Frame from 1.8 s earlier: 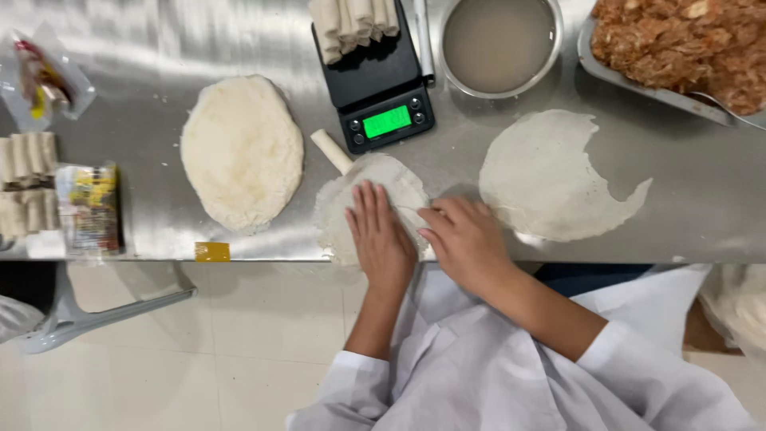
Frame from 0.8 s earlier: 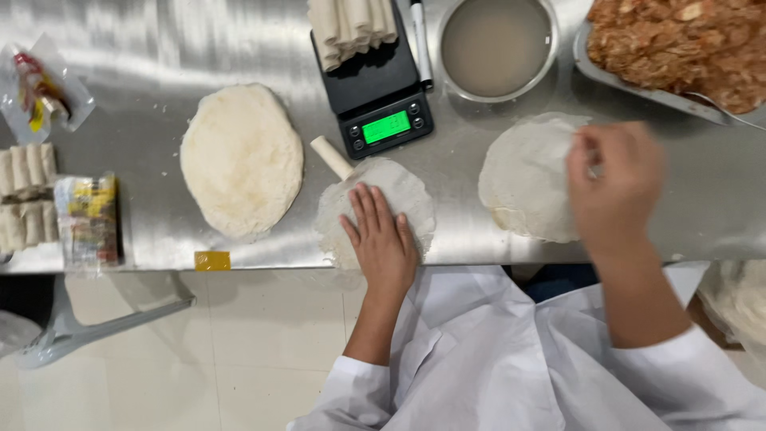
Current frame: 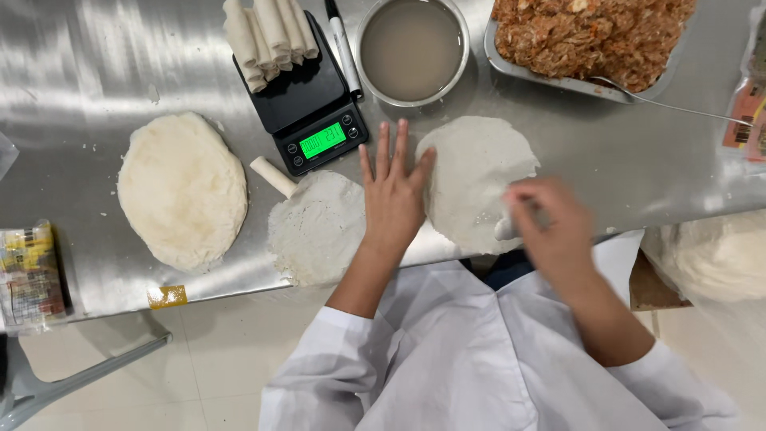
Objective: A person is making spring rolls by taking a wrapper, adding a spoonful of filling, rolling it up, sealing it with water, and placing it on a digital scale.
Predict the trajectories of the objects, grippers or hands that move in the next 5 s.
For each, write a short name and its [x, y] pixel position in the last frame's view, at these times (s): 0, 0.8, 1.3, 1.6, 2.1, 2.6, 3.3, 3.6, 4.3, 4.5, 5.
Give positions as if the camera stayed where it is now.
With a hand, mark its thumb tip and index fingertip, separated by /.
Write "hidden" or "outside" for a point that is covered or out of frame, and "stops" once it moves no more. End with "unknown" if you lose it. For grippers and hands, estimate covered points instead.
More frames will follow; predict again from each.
torn spring roll wrapper: [479, 182] [471, 186] [471, 186] [471, 186] [471, 186] [471, 186] [467, 184] [482, 166] [466, 169] [461, 171] [469, 166]
metal fork: [664, 105] [661, 98] [684, 53] [674, 81] [526, 199] [549, 191] [578, 168] [645, 87] [663, 101] stops
left hand: [418, 175]/[432, 154] [479, 235]/[478, 226] [473, 266]/[473, 235] [456, 253]/[469, 235] [458, 246]/[459, 234] [459, 237]/[463, 229] [457, 234]/[466, 235] [458, 185]/[457, 160] [462, 218]/[458, 210] [437, 199]/[437, 179] [427, 206]/[433, 197]
right hand: [509, 198]/[508, 192] [693, 102]/[672, 98] outside/[684, 60] [728, 78]/[675, 86] [532, 201]/[525, 198] [566, 193]/[560, 191] [595, 171]/[587, 162] [673, 121]/[626, 88] [478, 215]/[475, 210] [487, 189]/[489, 183] [455, 197]/[438, 196]

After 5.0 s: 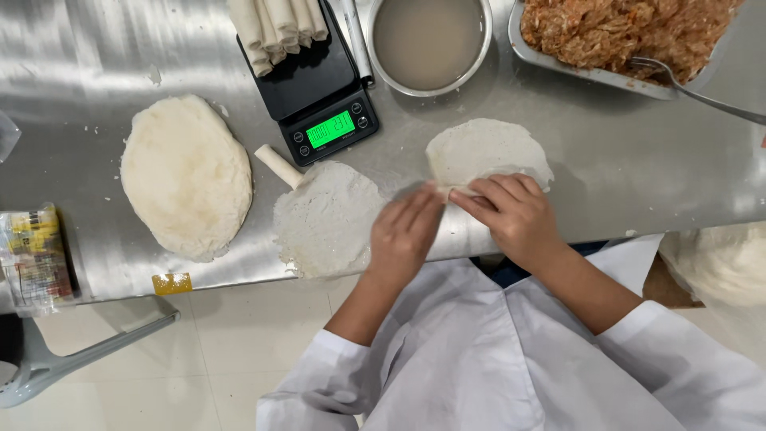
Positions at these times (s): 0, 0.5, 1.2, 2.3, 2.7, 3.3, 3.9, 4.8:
left hand: [440, 203]/[448, 195] [472, 194]/[508, 188] [467, 200]/[489, 189] [470, 203]/[505, 187] [457, 206]/[474, 205] [463, 204]/[470, 207] [457, 199]/[478, 177] [458, 176]/[477, 168]
right hand: [471, 195]/[453, 193] [526, 191]/[521, 186] [488, 181]/[482, 171] [525, 187]/[534, 189] [495, 196]/[491, 185] [489, 191]/[482, 188] [502, 195]/[480, 184] [502, 174]/[489, 162]

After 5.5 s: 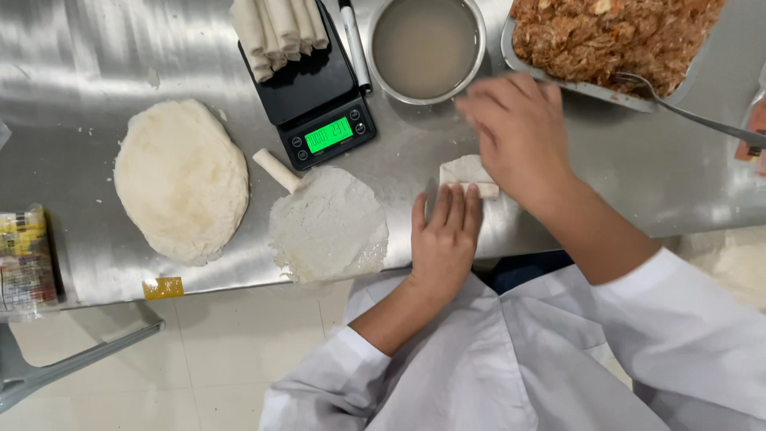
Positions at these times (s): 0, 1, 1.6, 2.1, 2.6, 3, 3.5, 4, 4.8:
torn spring roll wrapper: [469, 178] [473, 189] [481, 178] [474, 168] [464, 216] [250, 6] [259, 13] stops
left hand: [464, 208]/[471, 188] [463, 204]/[471, 193] [465, 188]/[471, 183] [454, 158]/[462, 157] [450, 218]/[448, 215] [264, 24]/[250, 30] [253, 119]/[206, 76] [278, 61]/outside [260, 67]/outside
right hand: [477, 116]/[457, 109] [499, 177]/[452, 174] [534, 182]/[491, 172] [497, 161]/[485, 159] [484, 222]/[470, 205] [494, 195]/[497, 173] [462, 191]/[463, 194] [293, 52]/outside [315, 73]/outside

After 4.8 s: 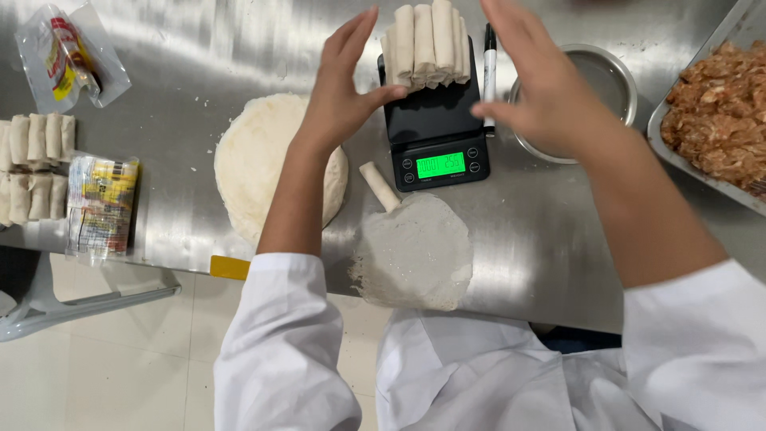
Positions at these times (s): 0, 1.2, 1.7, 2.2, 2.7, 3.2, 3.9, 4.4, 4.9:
torn spring roll wrapper: [424, 42] [543, 259] [554, 257] [547, 257] [551, 254] [542, 246] [536, 275] [421, 43] [420, 40]
left hand: [405, 90]/[374, 10] [546, 277]/[545, 261] [549, 280]/[561, 264] [539, 289]/[551, 269] [540, 266]/[551, 259] [533, 253]/[538, 243] [520, 274]/[525, 269] [433, 62]/[429, 56] [422, 91]/outside
right hand: [472, 112]/outside [562, 260]/[551, 252] [594, 191]/[573, 162] [590, 243]/[546, 237] [608, 249]/[564, 239] [564, 256]/[559, 253] [555, 288]/[547, 266] [564, 270]/[567, 246] [566, 269]/[563, 252]

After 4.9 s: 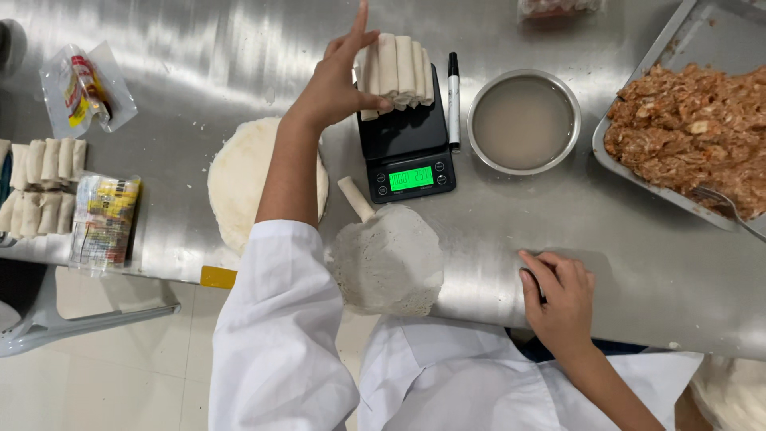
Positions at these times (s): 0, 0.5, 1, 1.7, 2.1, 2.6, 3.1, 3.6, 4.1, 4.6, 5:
single spring roll: [357, 199] [357, 199] [355, 198] [324, 184] [340, 162] [355, 176] [352, 165] [365, 149] [368, 150] [378, 136] [380, 139]
left hand: [388, 110]/[361, 3] [387, 109]/[347, 16] [359, 188]/[330, 177] [321, 181]/[324, 169] [335, 160]/[343, 145] [351, 175]/[360, 155] [352, 166]/[349, 153] [376, 151]/[356, 135] [381, 148]/[356, 135] [390, 142]/[361, 123] [437, 251]/[418, 242]
right hand: [525, 272]/[522, 255] [524, 272]/[518, 257] [477, 257]/[468, 241] [440, 207]/[430, 184] [438, 184]/[438, 166] [435, 202]/[437, 171] [430, 200]/[438, 168] [445, 304]/[448, 272] [485, 310]/[485, 292] [485, 313]/[481, 298] [494, 315]/[487, 294]

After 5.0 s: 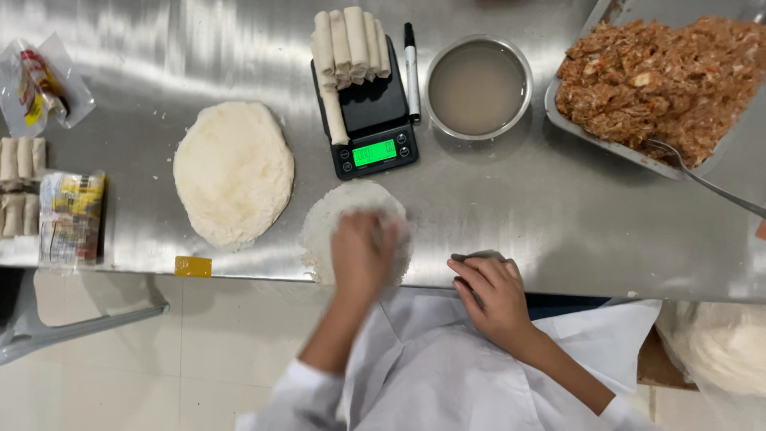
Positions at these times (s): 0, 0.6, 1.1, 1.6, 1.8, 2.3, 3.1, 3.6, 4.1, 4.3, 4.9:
round spring roll wrapper: [354, 227] [483, 224] [487, 220] [485, 223] [485, 223] [485, 223] [485, 223] [485, 223] [476, 205] [478, 206] [479, 212]
metal fork: [709, 184] [709, 184] [709, 184] [694, 177] [709, 167] [681, 147] [598, 231] [538, 260] [684, 172] stops
portion of meat filling: hidden hidden hidden hidden hidden hidden [551, 215] [481, 257] hidden hidden hidden
left hand: [399, 223]/[381, 217] [444, 209]/[435, 191] [503, 241]/[493, 196] [514, 265]/[513, 227] [501, 272]/[505, 235] [473, 281]/[494, 266] [472, 278]/[480, 272] [469, 268]/[466, 274] [486, 251]/[476, 237] [480, 251]/[473, 246] [429, 252]/[431, 246]
right hand: [456, 280]/[448, 260] [540, 244]/[574, 199] [546, 249]/[475, 231] [703, 198]/[714, 180] outside/[735, 163] [705, 141]/[706, 148] [619, 233]/[610, 229] [554, 259]/[552, 260] [511, 250]/[497, 245] [495, 251]/[486, 244] [479, 244]/[458, 238]

